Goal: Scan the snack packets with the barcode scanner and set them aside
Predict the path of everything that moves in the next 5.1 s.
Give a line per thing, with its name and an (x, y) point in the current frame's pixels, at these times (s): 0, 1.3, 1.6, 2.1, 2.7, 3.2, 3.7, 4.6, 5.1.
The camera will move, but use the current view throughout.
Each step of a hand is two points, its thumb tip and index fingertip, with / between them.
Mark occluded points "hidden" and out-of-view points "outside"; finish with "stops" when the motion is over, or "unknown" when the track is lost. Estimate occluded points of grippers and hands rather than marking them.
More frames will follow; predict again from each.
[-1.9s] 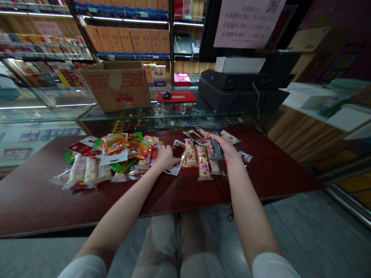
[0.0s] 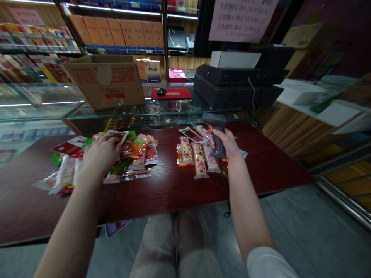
gray barcode scanner: (217, 135) (213, 144) (209, 143) (208, 143) (210, 141) (214, 140) (217, 138) (197, 143) (223, 131)
white-edged dark snack packet: (117, 141) (97, 147) (97, 147) (97, 147) (97, 147) (97, 147) (97, 147) (97, 147) hidden
wrapped nougat bar: (186, 151) (167, 133) (168, 136) (167, 135) (105, 134) (102, 139) stops
red-orange snack packet: (180, 155) (180, 155) (180, 155) (180, 155) (180, 155) (183, 155) (171, 134) (158, 129) (112, 136)
left hand: (119, 143)/(118, 143) (165, 137)/(168, 131) (164, 140)/(169, 134) (162, 137)/(166, 133) (118, 141)/(109, 132) (185, 156)/(175, 149) (174, 141)/(172, 137) (155, 122)/(164, 123) (113, 126)/(108, 134)
right hand: (211, 129)/(209, 132) (205, 136)/(206, 138) (201, 138)/(203, 140) (200, 138)/(202, 140) (202, 138)/(203, 139) (207, 135)/(207, 136) (210, 135)/(209, 136) (193, 148)/(194, 146) (218, 130)/(217, 128)

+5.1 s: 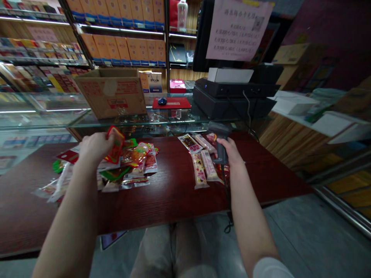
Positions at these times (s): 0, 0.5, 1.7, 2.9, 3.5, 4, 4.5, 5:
gray barcode scanner: (221, 140) (231, 146) (216, 146) (187, 154) (192, 150) (200, 151) (199, 150) (211, 147)
red-orange snack packet: (115, 144) (119, 156) stops
white and red packet of dark snacks: (190, 143) (190, 143) (168, 135) (145, 147) (138, 143) (85, 109) (83, 152) (96, 150)
wrapped nougat bar: (199, 170) (199, 170) (199, 170) (199, 170) (199, 170) (199, 170) (199, 170) (173, 181)
right hand: (216, 139)/(215, 137) (227, 143)/(226, 146) (212, 139)/(208, 139) (182, 160)/(182, 156) (187, 150)/(186, 148) (196, 147)/(195, 148) (194, 149)/(193, 148) (206, 140)/(203, 141)

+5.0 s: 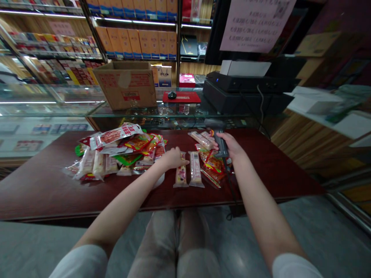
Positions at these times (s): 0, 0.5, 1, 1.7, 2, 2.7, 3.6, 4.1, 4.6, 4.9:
gray barcode scanner: (220, 141) (204, 142) (193, 143) (201, 141) (200, 141) (213, 144) (205, 141) (202, 142) (208, 144) (208, 143)
wrapped nougat bar: (181, 171) (167, 134) (159, 132) (159, 129) (144, 135) (134, 144) stops
wrapped nougat bar: (195, 169) (195, 169) (195, 169) (195, 169) (195, 169) (195, 169) (172, 141) (173, 138) (167, 128) (134, 122)
left hand: (188, 163)/(180, 154) (163, 127)/(165, 126) (150, 126)/(156, 122) (161, 124)/(158, 125) (149, 137)/(144, 135) (193, 157)/(180, 155) (177, 139)/(173, 133) (174, 142)/(173, 133) (168, 133)/(166, 127) (138, 127)/(131, 128)
right hand: (215, 133)/(212, 135) (199, 138)/(196, 137) (188, 145)/(186, 145) (196, 140)/(194, 140) (195, 140)/(195, 140) (205, 137)/(206, 139) (199, 141)/(198, 141) (195, 142)/(196, 142) (201, 138)/(201, 140) (201, 138)/(201, 139)

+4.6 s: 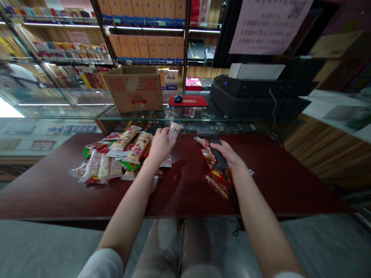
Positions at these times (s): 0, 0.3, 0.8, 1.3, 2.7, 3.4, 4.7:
gray barcode scanner: (215, 151) (215, 149) (230, 145) (236, 150) (215, 148) (211, 147) (245, 147)
wrapped nougat bar: (173, 132) (140, 126) (132, 143) stops
wrapped nougat bar: (201, 142) (201, 142) (201, 142) (213, 148) (181, 136) (177, 135) (137, 136)
left hand: (174, 137)/(172, 131) (144, 130)/(137, 131) (169, 133)/(165, 128) (200, 146)/(207, 142) (173, 146)/(175, 138) (172, 146)/(173, 137) (230, 185)/(229, 158)
right hand: (208, 144)/(208, 146) (208, 144)/(207, 145) (222, 140)/(221, 141) (225, 141)/(227, 142) (210, 143)/(207, 143) (206, 148)/(204, 148) (241, 141)/(239, 140)

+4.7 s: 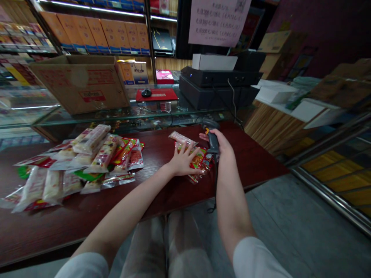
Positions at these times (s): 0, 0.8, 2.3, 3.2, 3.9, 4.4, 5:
gray barcode scanner: (212, 136) (200, 141) (177, 143) (181, 143) (198, 140) (195, 142) (184, 142)
red-orange snack packet: (198, 158) (155, 132) (142, 134) hidden (76, 141) stops
red-orange snack packet: (170, 152) (170, 152) (170, 152) (170, 152) (171, 151) (161, 151) (145, 134)
left hand: (202, 174)/(200, 149) (146, 129)/(158, 129) (143, 135)/(139, 136) unknown
right hand: (208, 131)/(207, 130) (193, 133)/(190, 135) (170, 147)/(174, 147) (175, 142)/(178, 144) (189, 135)/(189, 135) (186, 136)/(186, 136) (177, 142)/(179, 143)

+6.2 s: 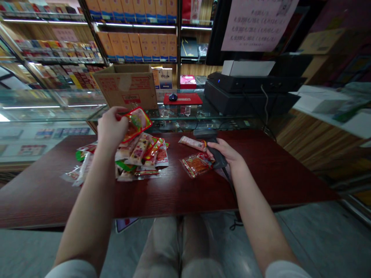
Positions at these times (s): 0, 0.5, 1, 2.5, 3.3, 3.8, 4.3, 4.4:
gray barcode scanner: (213, 148) (215, 148) (224, 148) (220, 146) (223, 146) (231, 148) (230, 148) (227, 148)
wrapped nougat bar: (192, 143) (192, 143) (200, 145) (179, 124) (108, 137) (116, 132) stops
red-orange snack packet: (136, 123) (122, 128) (119, 134) (119, 134) hidden hidden hidden hidden
red and clear spicy strip packet: (197, 164) (197, 164) (197, 164) (197, 164) (197, 164) (206, 161) (190, 139) (185, 134)
left hand: (125, 120)/(127, 113) (120, 126)/(122, 123) (192, 146)/(197, 138) (174, 133)/(170, 127) (151, 131)/(145, 126) (191, 160)/(187, 157) (180, 147)/(180, 147) (177, 142)/(178, 143)
right hand: (206, 144)/(207, 148) (208, 143)/(209, 147) (218, 143)/(217, 144) (215, 144)/(211, 144) (218, 143)/(215, 143) (224, 143)/(222, 145) (223, 144)/(220, 145) (222, 144)/(219, 144)

